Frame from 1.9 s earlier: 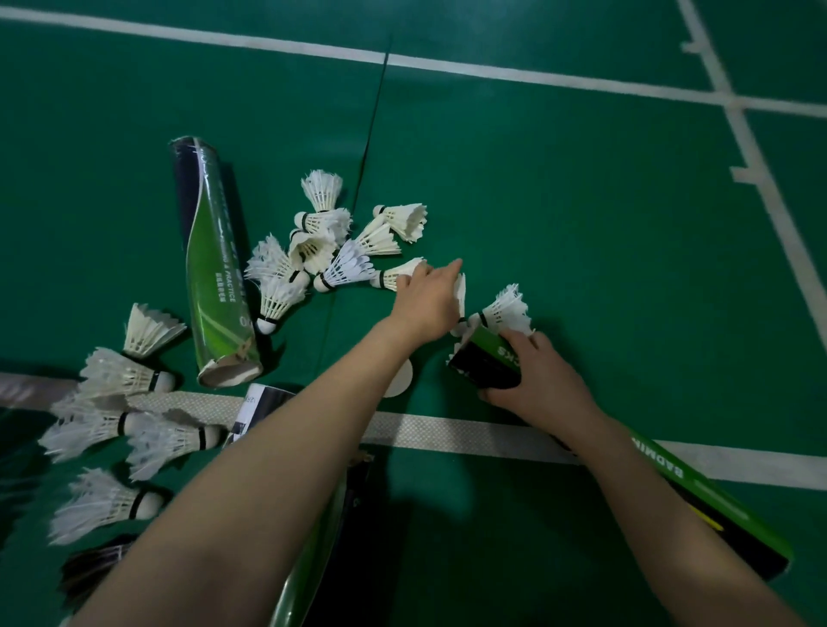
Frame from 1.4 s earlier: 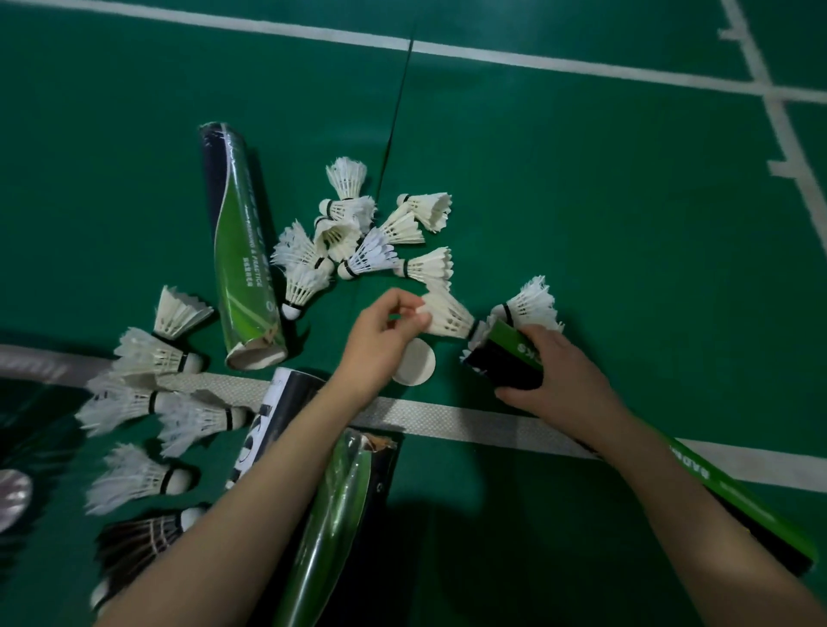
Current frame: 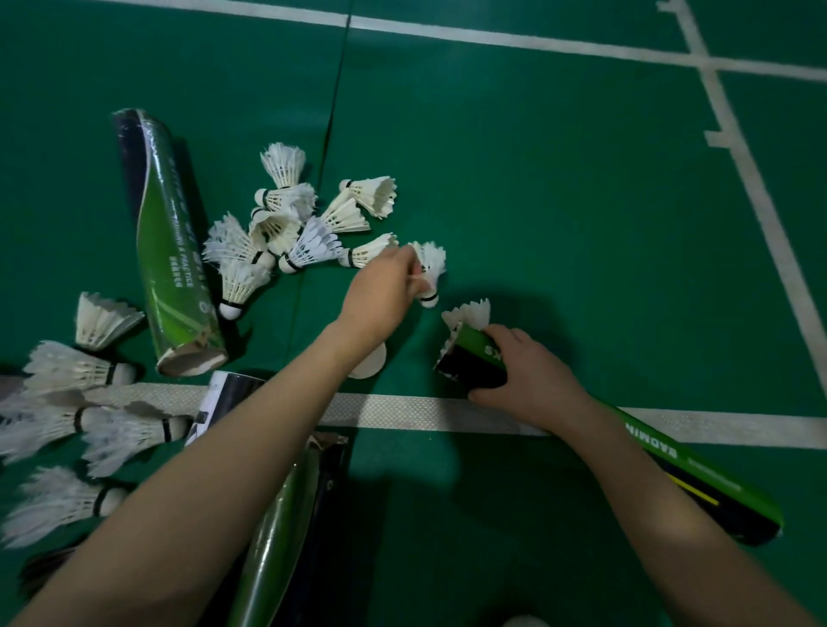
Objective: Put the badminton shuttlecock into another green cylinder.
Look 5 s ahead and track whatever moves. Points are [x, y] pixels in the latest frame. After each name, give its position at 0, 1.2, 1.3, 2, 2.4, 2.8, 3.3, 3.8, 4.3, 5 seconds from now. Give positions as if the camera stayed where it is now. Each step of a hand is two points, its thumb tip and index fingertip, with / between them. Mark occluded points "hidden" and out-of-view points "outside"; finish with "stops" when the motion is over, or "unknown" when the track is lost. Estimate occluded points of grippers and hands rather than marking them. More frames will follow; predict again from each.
green and black shuttlecock tube: [612, 432] [604, 475] [608, 475] [547, 395] [523, 345] [573, 354] [575, 356] [521, 345] [540, 342] [552, 349]
white feather shuttlecock: [429, 270] [469, 329] [472, 329] [360, 303] hidden hidden hidden hidden hidden hidden
cream feather shuttlecock: [371, 251] [371, 251] [371, 251] [371, 251] [371, 251] [371, 251] [369, 274] [338, 297] [386, 288] hidden
bluish white shuttlecock: [311, 246] [311, 246] [311, 246] [311, 246] [311, 246] [311, 246] [311, 246] [311, 246] [311, 246] [324, 290]
left hand: [423, 279]/[414, 272] [446, 311]/[438, 274] [447, 330]/[458, 290] [359, 315]/[355, 286] [384, 312]/[366, 269] [362, 276]/[403, 226] [374, 271]/[363, 285] [350, 304]/[347, 287] [350, 282]/[352, 264] [331, 265]/[330, 294]
right hand: [467, 390]/[477, 325] [484, 399]/[498, 341] [489, 399]/[503, 343] [406, 360]/[419, 281] [399, 345]/[389, 269] [438, 357]/[441, 291] [432, 353]/[443, 295] [387, 343]/[395, 274] [402, 323]/[416, 262] [413, 338]/[424, 284]

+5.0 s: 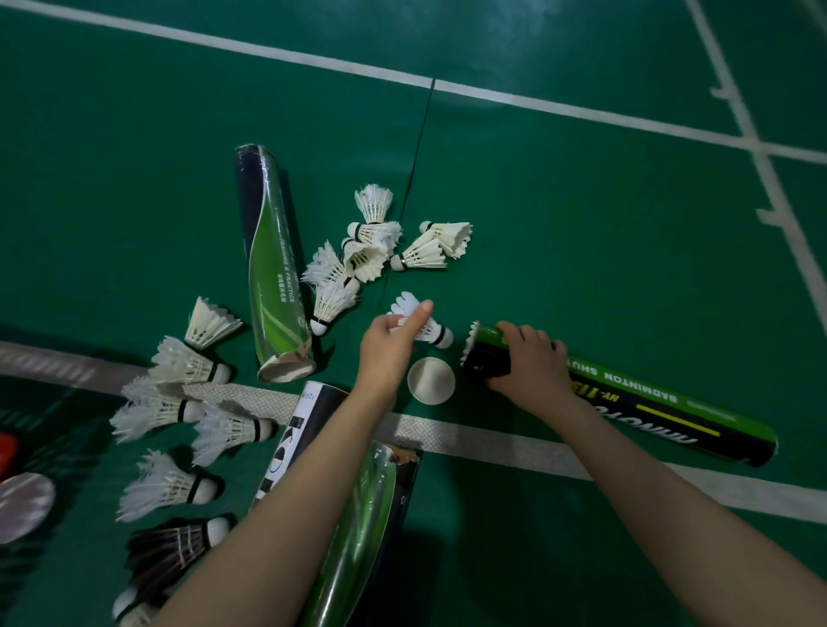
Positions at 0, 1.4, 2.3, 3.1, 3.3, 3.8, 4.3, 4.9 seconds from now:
green and black shuttlecock tube: [620, 398] [608, 350] [605, 347] [619, 378] [618, 368] [634, 344] [634, 343] [613, 366]
bluish white shuttlecock: [420, 319] hidden [457, 297] hidden hidden hidden hidden hidden
cream feather shuttlecock: [421, 253] [421, 253] [432, 261] [472, 309] [478, 310] [486, 313] hidden hidden
cream feather shuttlecock: [450, 237] [450, 237] [450, 237] [450, 237] [450, 237] [450, 237] [477, 245] [422, 324]
left hand: [432, 298]/[416, 323] [483, 284]/[468, 265] [440, 267]/[428, 266] [492, 313]/[473, 264] [518, 326]/[491, 279] [448, 284]/[458, 251] [463, 256]/[460, 248] [434, 327]/[399, 311]
right hand: [483, 372]/[497, 323] [475, 323]/[487, 275] [469, 332]/[486, 284] [483, 360]/[496, 299] [493, 348]/[498, 292] [504, 332]/[509, 289] [499, 336]/[510, 293] [482, 366]/[489, 308]

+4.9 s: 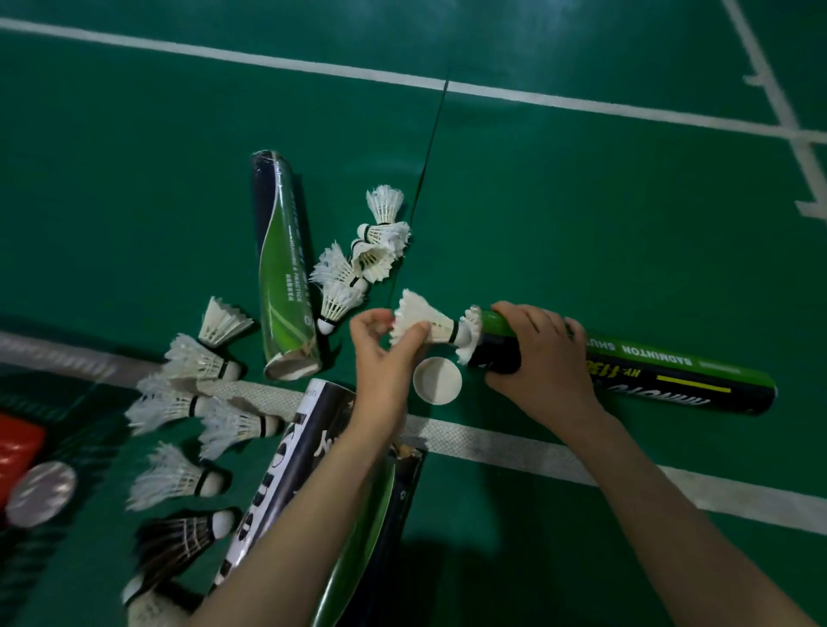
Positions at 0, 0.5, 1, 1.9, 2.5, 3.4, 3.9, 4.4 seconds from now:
green and black shuttlecock tube: [623, 366] [605, 373] [593, 365] [598, 361] [592, 361] [599, 358] [601, 372] [605, 371]
cream feather shuttlecock: [423, 322] [445, 338] [446, 340] [448, 342] hidden hidden hidden hidden
frayed white shuttlecock: [339, 304] [339, 304] [339, 304] [406, 315] [439, 314] [440, 320] [446, 339] [450, 332]
cream feather shuttlecock: [372, 260] [372, 260] [372, 260] [372, 260] [372, 260] [388, 264] [403, 306] [425, 316]
left hand: [432, 324]/[398, 309] [440, 316]/[427, 285] [436, 314]/[426, 300] [411, 315]/[391, 329] [456, 322]/[432, 278] [383, 266]/[374, 255] [373, 271]/[415, 305] [409, 300]/[413, 253]
right hand: [485, 366]/[493, 307] [466, 373]/[472, 305] [455, 370]/[458, 309] [462, 365]/[469, 313] [455, 357]/[460, 297] [460, 345]/[468, 290] [462, 370]/[469, 309] [463, 369]/[471, 305]

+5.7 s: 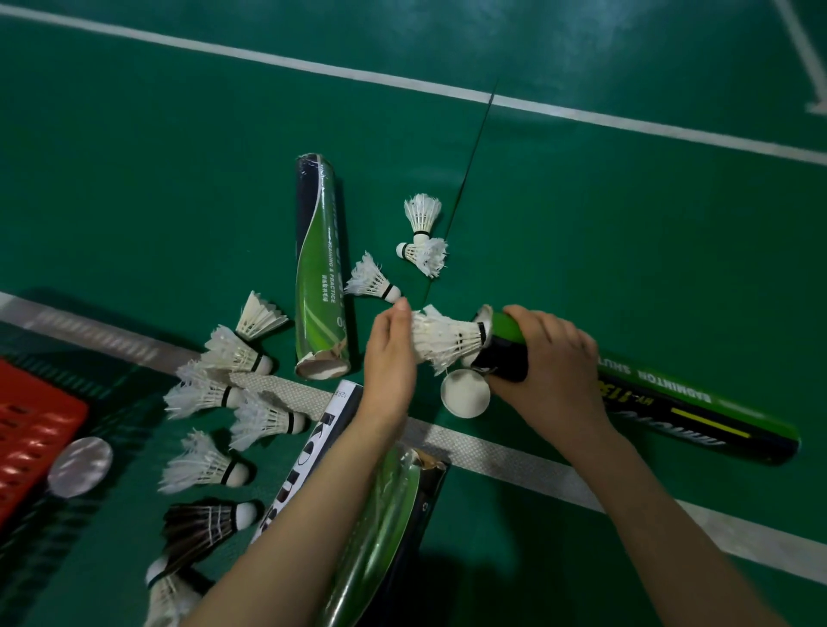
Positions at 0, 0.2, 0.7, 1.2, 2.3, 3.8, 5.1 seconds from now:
green and black shuttlecock tube: [638, 397] [631, 400] [604, 423] [490, 422] [649, 416] [615, 383] [627, 396]
round white tube lid: [465, 393] [465, 393] [465, 393] hidden [473, 394] [478, 346] hidden
frayed white shuttlecock: [455, 339] [445, 346] [417, 359] [370, 369] [397, 365] stops
cream feather shuttlecock: [426, 334] [415, 342] [367, 362] [294, 376] [278, 436] stops
left hand: [403, 297]/[421, 308] [404, 304]/[410, 318] [396, 349]/[375, 347] [292, 346]/[288, 348] [458, 403]/[467, 371] [517, 344]/[463, 281] [502, 359]/[472, 307]
right hand: [482, 371]/[505, 311] [479, 377]/[499, 319] [462, 395]/[474, 332] [421, 396]/[417, 331] [526, 408]/[520, 346] [494, 386]/[492, 320] [498, 360]/[488, 315]

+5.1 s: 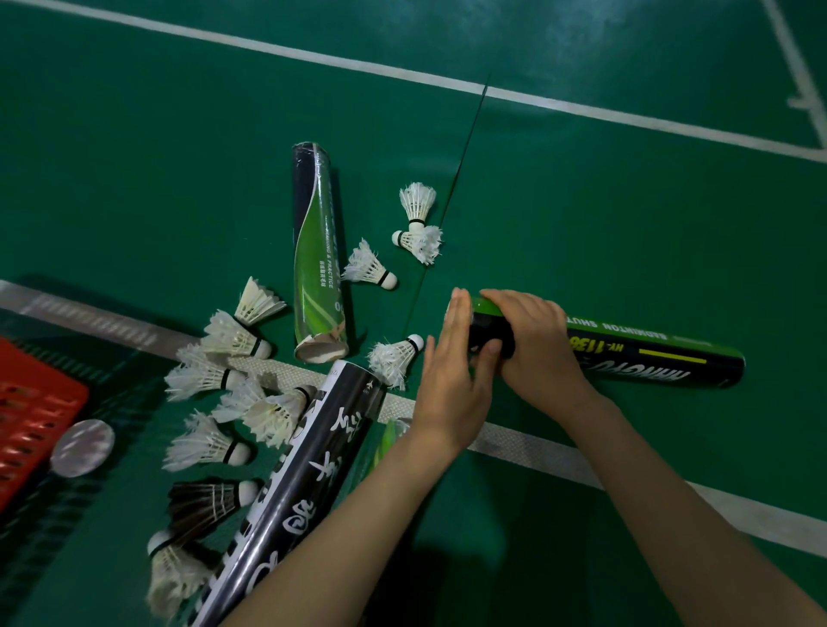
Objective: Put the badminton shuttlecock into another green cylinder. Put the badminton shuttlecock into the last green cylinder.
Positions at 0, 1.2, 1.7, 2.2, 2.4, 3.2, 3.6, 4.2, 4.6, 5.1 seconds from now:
green and black shuttlecock tube: [607, 349] [542, 378] [539, 443] [467, 553] [457, 554] [458, 493] stops
green and navy tube with torn rim: [318, 252] [318, 252] [318, 252] [318, 252] [318, 252] [297, 245] [310, 218] [350, 236] [299, 298] [271, 334]
round white tube lid: hidden [447, 449] [447, 540] hidden hidden hidden hidden hidden hidden hidden
left hand: [495, 338]/[467, 288] [487, 410]/[468, 387] [512, 491]/[476, 425] [495, 459]/[456, 354] [486, 466]/[456, 363] [336, 328]/[285, 265] [338, 243]/[324, 246] [326, 258]/[310, 200] [343, 316]/[342, 253] [333, 310]/[297, 251]
right hand: [491, 339]/[481, 298] [517, 390]/[493, 344] [540, 366]/[556, 330] [508, 359]/[523, 344] [481, 337]/[487, 332] [365, 294]/[370, 278] [335, 217]/[341, 239] [353, 257]/[368, 244] [362, 293]/[369, 262] [419, 218]/[412, 239]

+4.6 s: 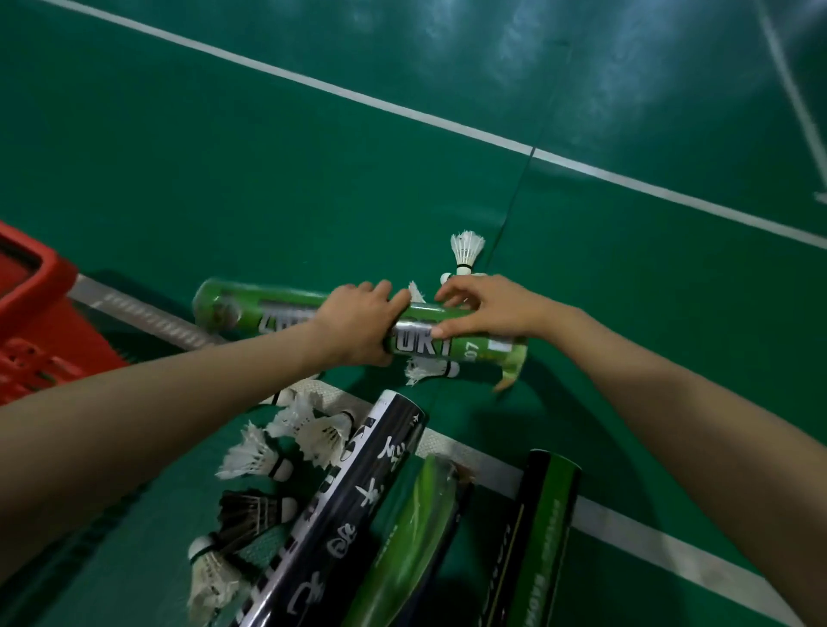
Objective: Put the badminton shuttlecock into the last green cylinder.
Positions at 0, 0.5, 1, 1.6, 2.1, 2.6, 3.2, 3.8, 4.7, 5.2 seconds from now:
green and navy tube with torn rim: [362, 326] [329, 352] [299, 372] [304, 392] [327, 361] [341, 365] [313, 399] [234, 464] [259, 451] [236, 466]
frayed white shuttlecock: [430, 370] [430, 370] [430, 370] [430, 370] [430, 370] [430, 370] [430, 370] [438, 354] hidden hidden
white feather shuttlecock: [469, 286] [470, 287] [479, 269] hidden hidden hidden hidden hidden hidden hidden
white feather shuttlecock: [467, 249] [467, 249] [467, 249] [467, 249] [465, 250] [469, 268] hidden hidden hidden hidden
left hand: [402, 349]/[408, 290] [392, 341]/[363, 282] [371, 348]/[336, 307] [382, 372]/[357, 313] [393, 343]/[367, 292] [411, 336]/[373, 309] [399, 371]/[365, 332] [350, 417]/[314, 374] [361, 401]/[323, 360] [344, 398]/[311, 342]
right hand: [430, 331]/[433, 301] [475, 265]/[463, 282] [483, 260]/[492, 256] [499, 251]/[477, 261] [460, 268]/[470, 241] [461, 266]/[474, 250] [450, 260]/[422, 269] [429, 361]/[435, 344] [433, 309]/[426, 289] [407, 276]/[417, 279]

